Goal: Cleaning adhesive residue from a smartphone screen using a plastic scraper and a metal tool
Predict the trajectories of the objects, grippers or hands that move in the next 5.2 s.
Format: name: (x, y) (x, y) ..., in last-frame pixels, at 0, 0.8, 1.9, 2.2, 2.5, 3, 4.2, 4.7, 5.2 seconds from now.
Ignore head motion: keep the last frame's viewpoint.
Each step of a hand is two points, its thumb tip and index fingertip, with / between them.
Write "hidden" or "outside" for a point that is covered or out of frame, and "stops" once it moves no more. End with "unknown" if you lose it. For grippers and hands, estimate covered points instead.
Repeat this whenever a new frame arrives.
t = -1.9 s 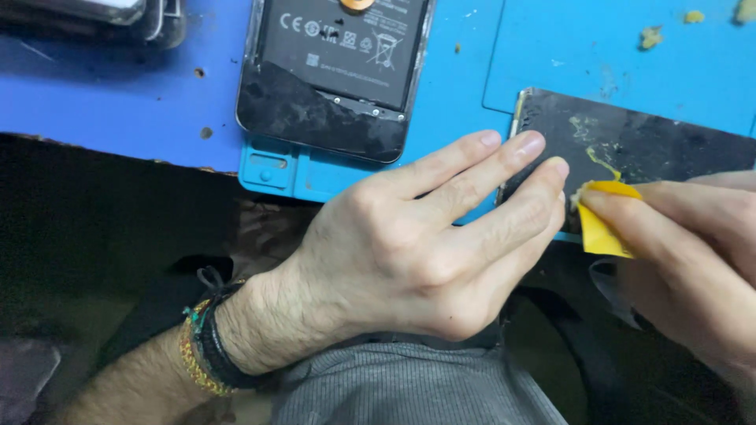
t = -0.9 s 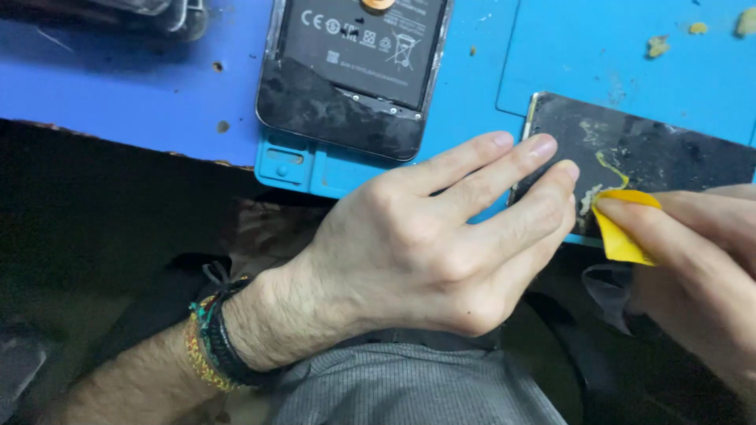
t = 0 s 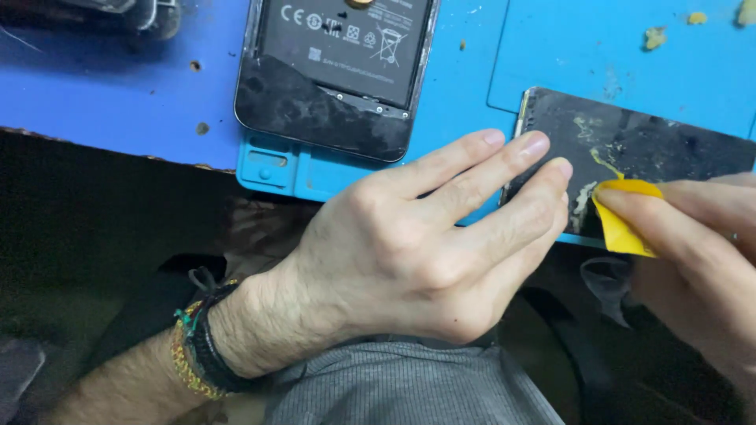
yellow plastic scraper card: (625, 217) (629, 217) (644, 218) (665, 231) (651, 225) (642, 209) (652, 213) (646, 213) (636, 210)
left hand: (546, 221)/(557, 192) (541, 224)/(568, 189) (545, 224)/(568, 193) (541, 224)/(560, 195) (555, 223)/(564, 192) (562, 220)/(566, 197) (567, 225)/(575, 196) (563, 224)/(571, 191) (564, 218)/(568, 195)
right hand: (628, 246)/(614, 190) (644, 255)/(618, 195) (672, 244)/(625, 188) (665, 262)/(639, 201) (671, 260)/(629, 195) (670, 231)/(633, 182) (660, 237)/(636, 187) (664, 230)/(633, 187) (655, 242)/(627, 181)

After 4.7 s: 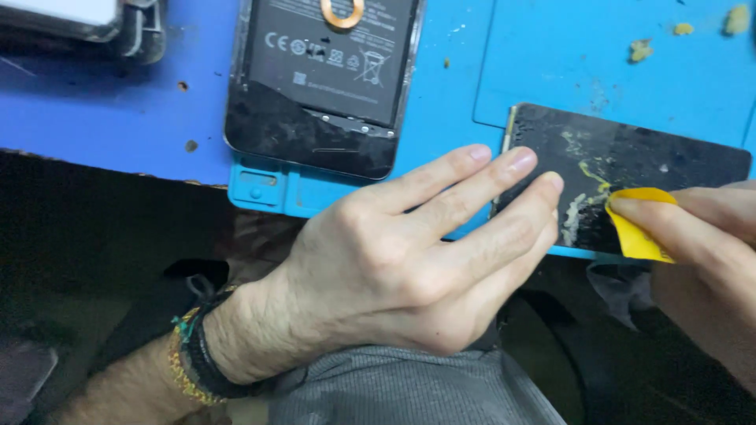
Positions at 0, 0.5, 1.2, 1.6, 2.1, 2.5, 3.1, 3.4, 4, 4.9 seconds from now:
yellow plastic scraper card: (639, 224) (628, 222) (630, 216) (621, 219) (634, 213) (617, 215) (612, 215) (643, 223) (632, 220) (660, 232)
right hand: (659, 241)/(625, 199) (648, 254)/(619, 193) (659, 245)/(616, 187) (650, 245)/(610, 189) (665, 228)/(624, 182) (652, 229)/(604, 188) (627, 225)/(605, 190) (651, 245)/(618, 197) (664, 250)/(607, 199) (668, 267)/(633, 202)

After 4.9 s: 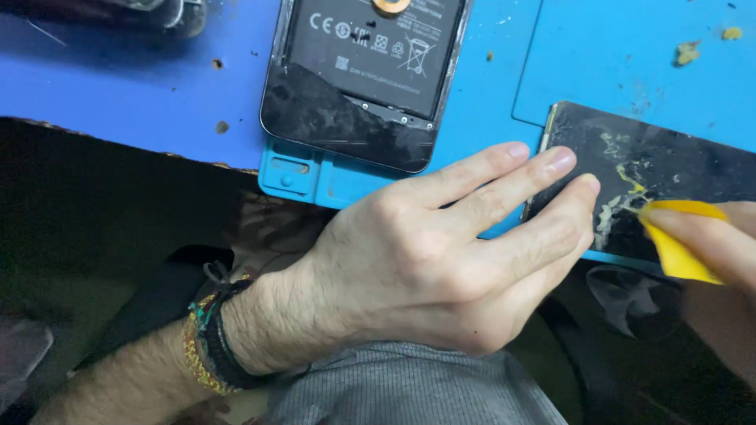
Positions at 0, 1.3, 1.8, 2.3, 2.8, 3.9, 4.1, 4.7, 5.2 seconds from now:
yellow plastic scraper card: (682, 240) (676, 232) (640, 222) (668, 235) (642, 230) (668, 237) (646, 227) (651, 217) (670, 230)
right hand: (687, 275)/(656, 208) (689, 261)/(655, 206) (662, 246)/(628, 196) (670, 268)/(649, 205) (672, 268)/(629, 199) (677, 275)/(655, 211) (684, 247)/(633, 197) (673, 234)/(641, 191) (709, 249)/(643, 198)

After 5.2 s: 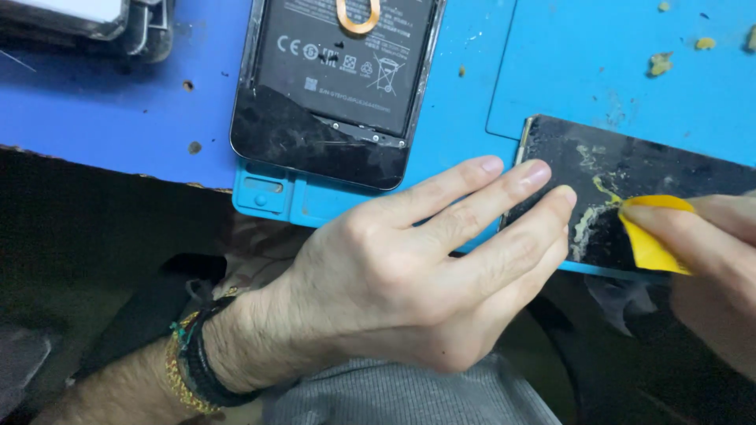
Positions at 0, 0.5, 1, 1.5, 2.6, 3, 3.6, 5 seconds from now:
yellow plastic scraper card: (654, 234) (645, 232) (638, 226) (651, 224) (639, 221) (644, 226) (636, 220) (648, 228)
left hand: (541, 268)/(567, 225) (539, 279)/(574, 225) (520, 277)/(562, 224) (528, 279)/(567, 227) (536, 275)/(566, 225) (533, 271)/(563, 229) (536, 270)/(565, 226) (539, 275)/(569, 229)
right hand: (693, 253)/(627, 203) (657, 251)/(622, 203) (680, 247)/(619, 198) (677, 255)/(623, 200) (651, 230)/(624, 194) (655, 243)/(618, 196) (659, 227)/(624, 194) (670, 251)/(630, 203)

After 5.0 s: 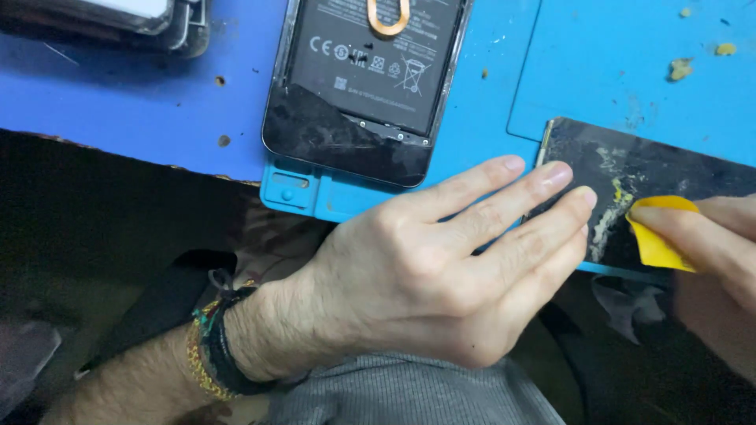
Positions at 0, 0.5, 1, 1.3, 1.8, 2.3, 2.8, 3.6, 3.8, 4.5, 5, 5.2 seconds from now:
yellow plastic scraper card: (661, 233) (637, 225) (665, 236) (653, 234) (641, 225) (671, 236) (640, 226) (672, 230) (656, 224) (665, 220) (645, 220) (640, 216)
left hand: (559, 273)/(587, 230) (559, 270)/(585, 234) (566, 265)/(584, 232) (561, 264)/(583, 233) (568, 263)/(591, 231) (572, 261)/(589, 234) (566, 266)/(591, 231) (568, 265)/(590, 234) (562, 267)/(587, 236) stops
right hand: (683, 256)/(643, 207) (661, 246)/(626, 199) (689, 251)/(644, 212) (676, 241)/(642, 200) (674, 252)/(630, 194) (694, 256)/(654, 206) (667, 241)/(628, 198) (685, 239)/(647, 202) (694, 246)/(648, 193) (680, 234)/(640, 198) (665, 238)/(634, 189) (669, 234)/(631, 193)

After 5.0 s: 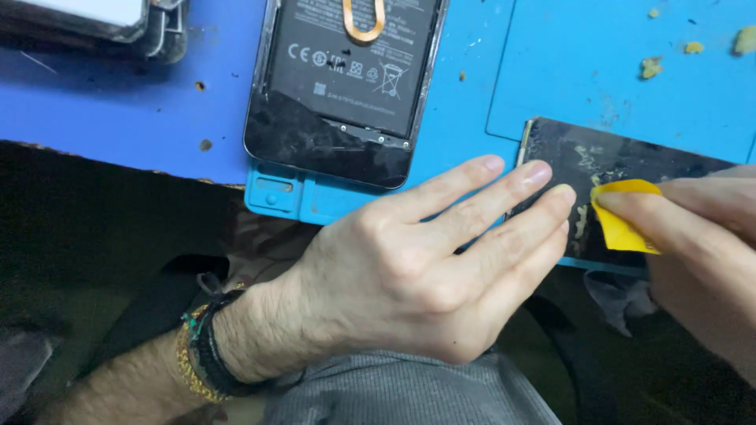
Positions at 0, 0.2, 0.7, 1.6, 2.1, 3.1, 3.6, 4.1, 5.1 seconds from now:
yellow plastic scraper card: (625, 216) (620, 212) (647, 219) (641, 216) (627, 213) outside outside outside outside
left hand: (535, 268)/(566, 226) (538, 267)/(564, 228) (537, 263)/(564, 227) (544, 264)/(568, 233) (546, 265)/(571, 230) (653, 269)/(660, 235) outside/(676, 213) outside unknown
right hand: (645, 232)/(613, 186) (648, 228)/(611, 190) (662, 233)/(628, 194) (657, 229)/(626, 191) (666, 229)/(620, 184) outside outside outside outside

